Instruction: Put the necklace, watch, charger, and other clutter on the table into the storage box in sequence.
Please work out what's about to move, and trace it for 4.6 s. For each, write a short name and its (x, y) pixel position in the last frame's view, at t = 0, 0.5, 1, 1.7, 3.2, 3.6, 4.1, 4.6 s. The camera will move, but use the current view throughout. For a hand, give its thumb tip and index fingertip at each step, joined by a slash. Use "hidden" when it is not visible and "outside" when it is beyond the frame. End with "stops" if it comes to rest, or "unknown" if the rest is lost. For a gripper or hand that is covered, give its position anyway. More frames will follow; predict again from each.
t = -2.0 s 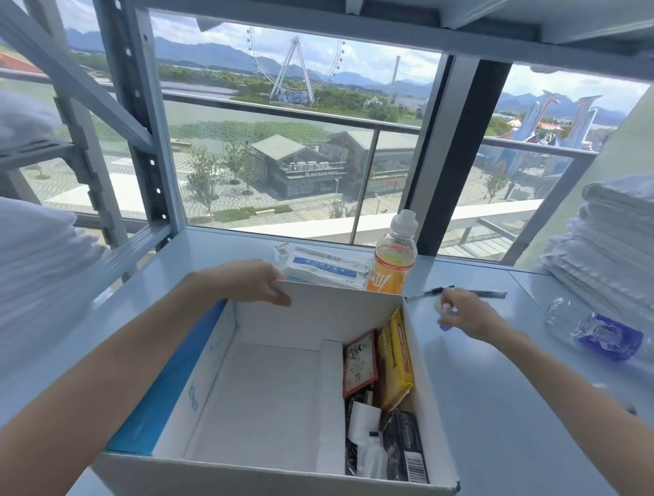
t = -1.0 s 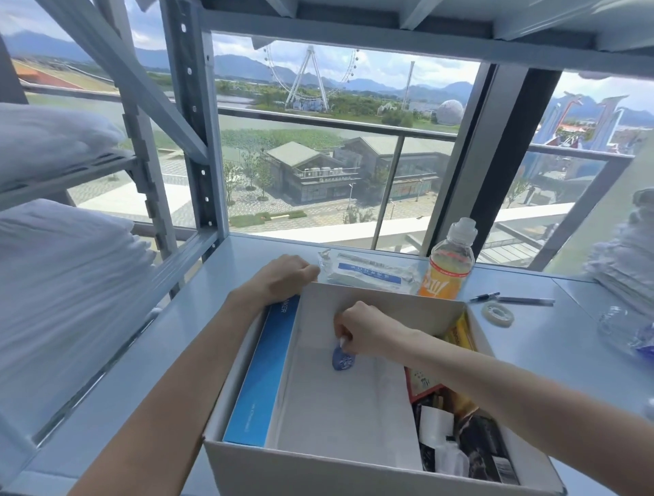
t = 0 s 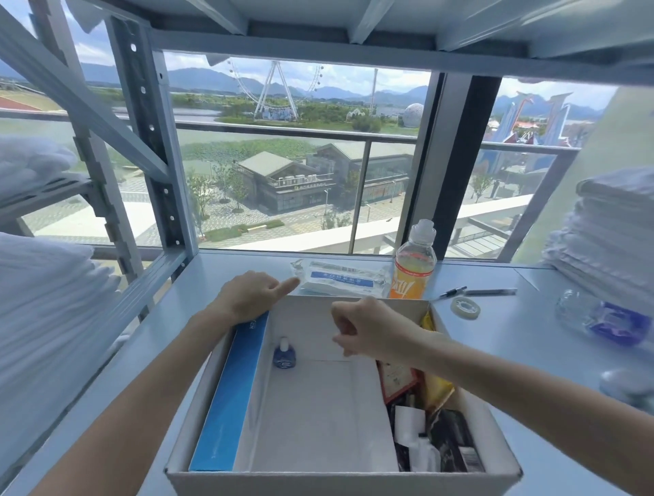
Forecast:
roll of clear tape: (465, 307) (465, 307) (460, 312) (325, 366) (289, 388) stops
silver rounded case: (626, 386) (626, 386) (626, 386) hidden (614, 384) (545, 323) (326, 358) (307, 350)
left hand: (297, 278)/(261, 295) (303, 305)/(283, 307) (308, 300)/(278, 310) (303, 299)/(285, 304) (298, 294)/(283, 301) (303, 293)/(288, 298) (297, 296)/(291, 298) (295, 294)/(290, 296)
right hand: (335, 334)/(347, 334) (501, 314)/(502, 313) (459, 316)/(457, 310) (323, 384)/(320, 364) (603, 394)/(602, 366) (542, 310)/(538, 309) (334, 357)/(337, 345) (306, 361)/(308, 337)

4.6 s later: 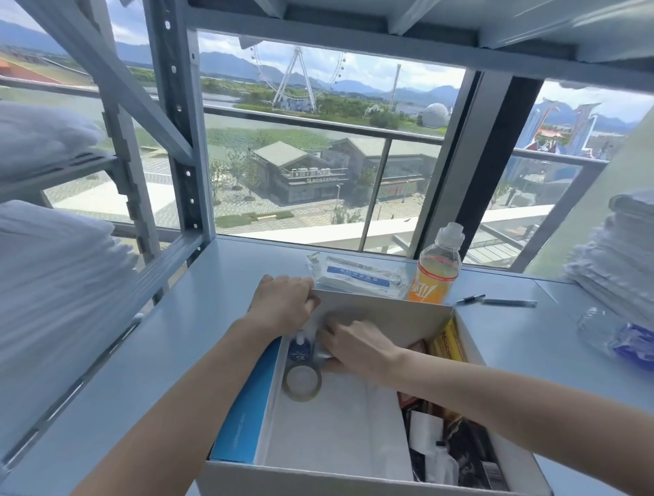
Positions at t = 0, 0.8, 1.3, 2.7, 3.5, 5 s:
silver rounded case: (323, 346) (334, 357) stops
black capped pen: (469, 301) (463, 304) (460, 305) (370, 422) (355, 408) (355, 408)
translucent gray pen: (509, 303) (509, 303) (509, 303) (509, 303) hidden (368, 413)
right hand: (321, 357)/(324, 333) (431, 316)/(427, 315) (478, 306)/(469, 304) (369, 412)/(364, 420) (512, 312)/(502, 309) (366, 356)/(357, 375)

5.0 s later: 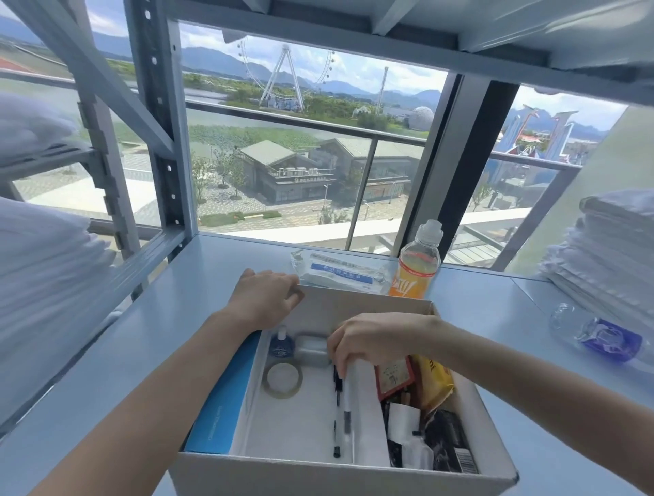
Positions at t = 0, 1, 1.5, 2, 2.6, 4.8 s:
white and blue face mask pack: (340, 272) (340, 272) (340, 272) (340, 272) (339, 274) (377, 320)
left hand: (302, 284)/(293, 291) (302, 284)/(293, 290) (301, 284)/(293, 290) (301, 283)/(293, 291) (304, 285)/(277, 287) (354, 301)/(370, 304)
right hand: (346, 349)/(337, 368) (358, 370)/(344, 382) (340, 346)/(324, 349) (349, 289)/(334, 294) (338, 287)/(339, 264) (420, 305)/(422, 290)

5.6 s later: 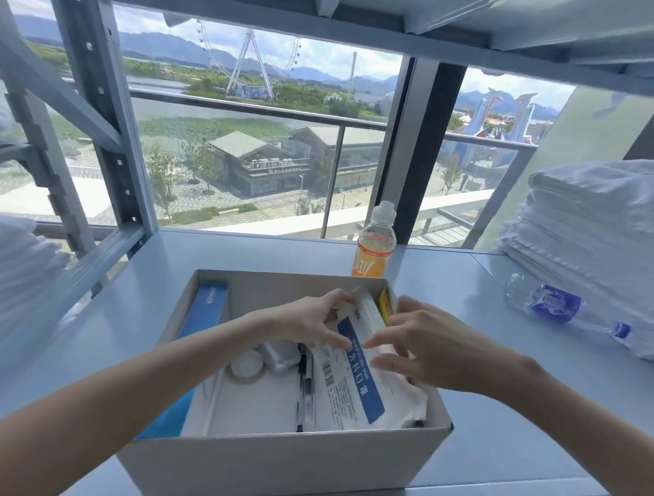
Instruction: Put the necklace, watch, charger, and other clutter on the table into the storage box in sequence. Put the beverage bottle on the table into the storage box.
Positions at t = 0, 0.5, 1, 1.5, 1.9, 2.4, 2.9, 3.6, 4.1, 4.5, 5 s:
roll of clear tape: (245, 365) (245, 365) (245, 365) (245, 365) (245, 365) (245, 365) (242, 386) (243, 385) (241, 383) (244, 376) (244, 374)
left hand: (354, 344)/(356, 301) (296, 356)/(306, 345) (296, 346)/(316, 344) (260, 347)/(294, 334) (267, 350)/(300, 331) (275, 363)/(275, 326) (240, 385)/(267, 382) (243, 376)/(272, 368) (246, 373)/(273, 391) (251, 363)/(275, 383) (304, 289)/(309, 271)
right hand: (366, 361)/(354, 345) (343, 394)/(330, 384) (329, 420)/(315, 409) (340, 391)/(334, 391) (343, 372)/(335, 377) (343, 371)/(336, 378) (344, 371)/(340, 379) (344, 373)/(340, 381) (344, 373)/(339, 382) (341, 374)/(334, 380) (349, 364)/(338, 359)

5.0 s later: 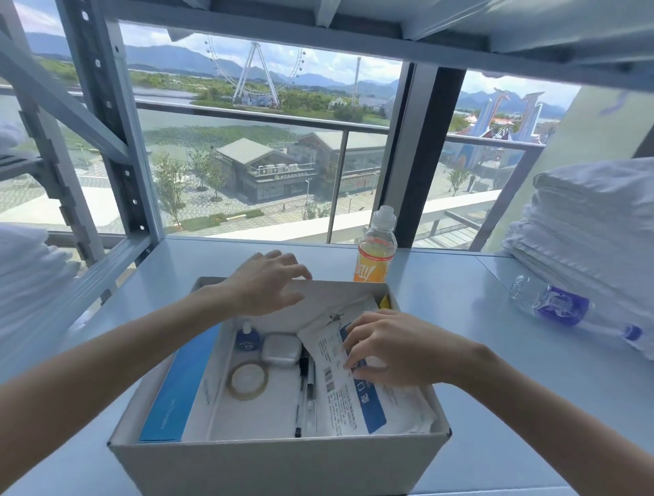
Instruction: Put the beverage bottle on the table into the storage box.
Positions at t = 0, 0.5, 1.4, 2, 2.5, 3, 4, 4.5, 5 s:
orange drink bottle: (375, 252) (376, 251) (325, 226) (274, 344) (278, 350) (283, 346) (302, 352) stops
left hand: (305, 294)/(310, 277) (272, 290)/(253, 288) (261, 286)/(245, 288) (261, 285)/(244, 284) (264, 287)/(242, 289) (262, 287)/(242, 288) (480, 413)/(455, 369) (477, 417)/(463, 386) (465, 409)/(463, 388)
right hand: (349, 369)/(339, 364) (382, 241)/(387, 209) (370, 164)/(386, 134) (270, 293)/(268, 249) (281, 312)/(264, 272) (284, 307)/(271, 263) (589, 380)/(579, 351) (595, 342)/(588, 311) (582, 328)/(592, 307)

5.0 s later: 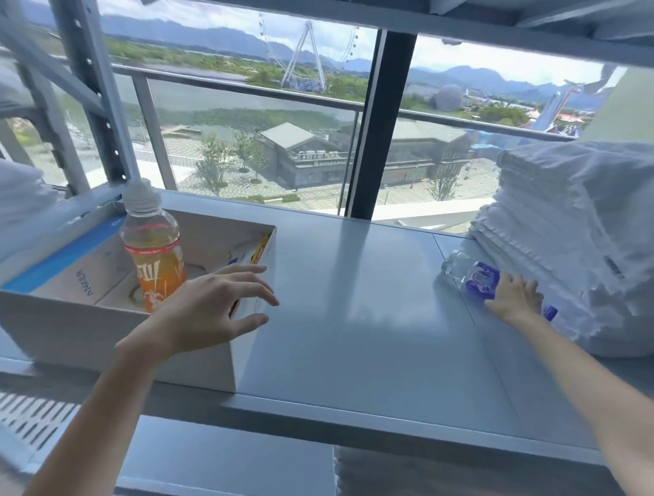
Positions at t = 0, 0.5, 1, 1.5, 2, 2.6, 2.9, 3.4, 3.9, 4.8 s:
clear water bottle with purple label: (485, 282) (476, 288) (450, 314) (429, 338) (403, 339) (229, 232) (128, 216) (93, 250) (98, 268) (94, 262)
left hand: (269, 318)/(278, 304) (269, 316)/(281, 300) (268, 315)/(280, 301) (270, 315)/(280, 300) (268, 317)/(279, 301) (140, 258)/(163, 209) (83, 275)/(80, 209) (71, 245)/(76, 200) (85, 259)/(105, 212) (79, 265)/(100, 219)
right hand: (491, 301)/(507, 283) (478, 294)/(490, 277) (428, 310)/(420, 292) (435, 370)/(424, 304) (443, 369)/(427, 319) (297, 207)/(287, 177) (126, 126)/(154, 115) (48, 206)/(40, 174) (40, 222)/(59, 189) (52, 232)/(72, 181)

